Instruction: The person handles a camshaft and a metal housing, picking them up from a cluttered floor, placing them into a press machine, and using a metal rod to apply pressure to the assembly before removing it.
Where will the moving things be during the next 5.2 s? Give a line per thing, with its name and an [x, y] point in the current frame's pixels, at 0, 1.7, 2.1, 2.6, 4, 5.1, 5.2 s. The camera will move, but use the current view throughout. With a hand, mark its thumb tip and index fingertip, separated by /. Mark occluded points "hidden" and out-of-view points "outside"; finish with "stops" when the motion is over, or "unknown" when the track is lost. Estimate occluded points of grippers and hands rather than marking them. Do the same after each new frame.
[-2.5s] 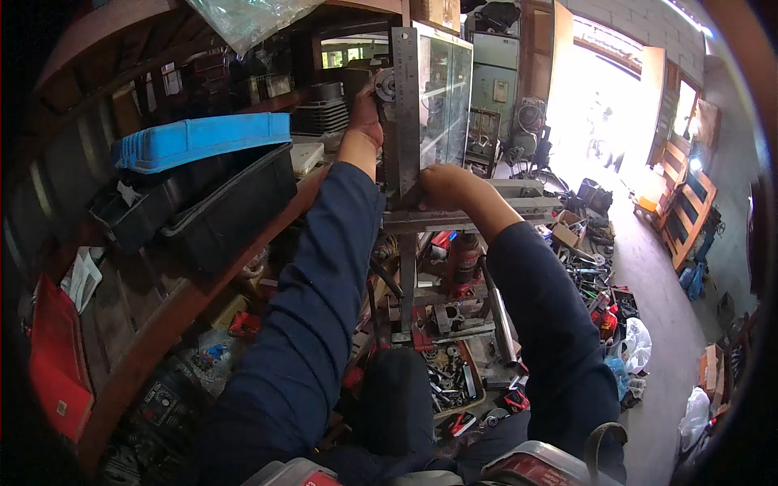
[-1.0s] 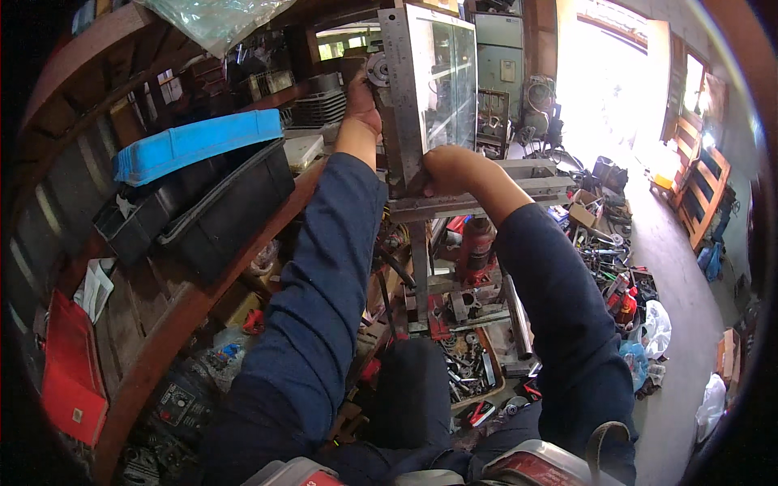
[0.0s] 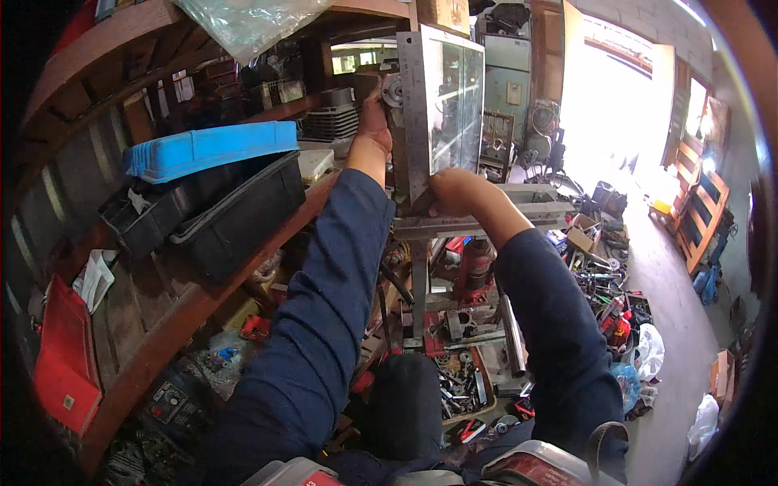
steel camshaft with bearing: [393, 90] [326, 80] [382, 298] [425, 313] [454, 312] [456, 301] [458, 301]
steel try square ruler: [415, 119] outside hidden hidden hidden hidden hidden
left hand: [382, 79]/[407, 77] [307, 99]/[323, 88] [357, 292]/[366, 275] [420, 308]/[417, 300] [452, 302]/[445, 299] [464, 312]/[451, 290] [462, 314]/[450, 290]
right hand: [436, 213]/[442, 196] outside outside [459, 319]/[463, 327] [473, 287]/[470, 297] [549, 387]/[549, 390] [548, 405]/[548, 408]

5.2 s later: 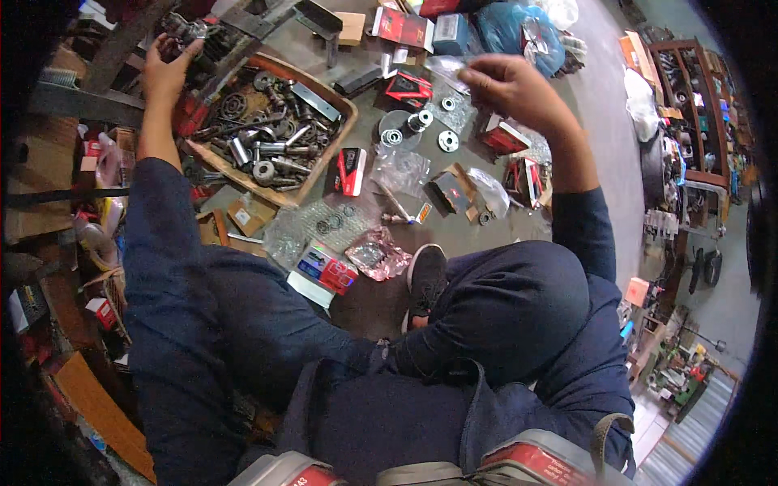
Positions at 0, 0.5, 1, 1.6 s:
steel camshaft with bearing: [182, 32] [180, 35] [177, 41] [200, 35]
small dark metal ring: hidden hidden [410, 152] [438, 147]
left hand: [198, 40]/[163, 32] [199, 40]/[160, 34] [189, 55]/[158, 43] [217, 39]/[177, 36]
right hand: [461, 76]/[461, 82] [423, 174]/[428, 159] [417, 158]/[414, 147] [431, 151]/[432, 134]

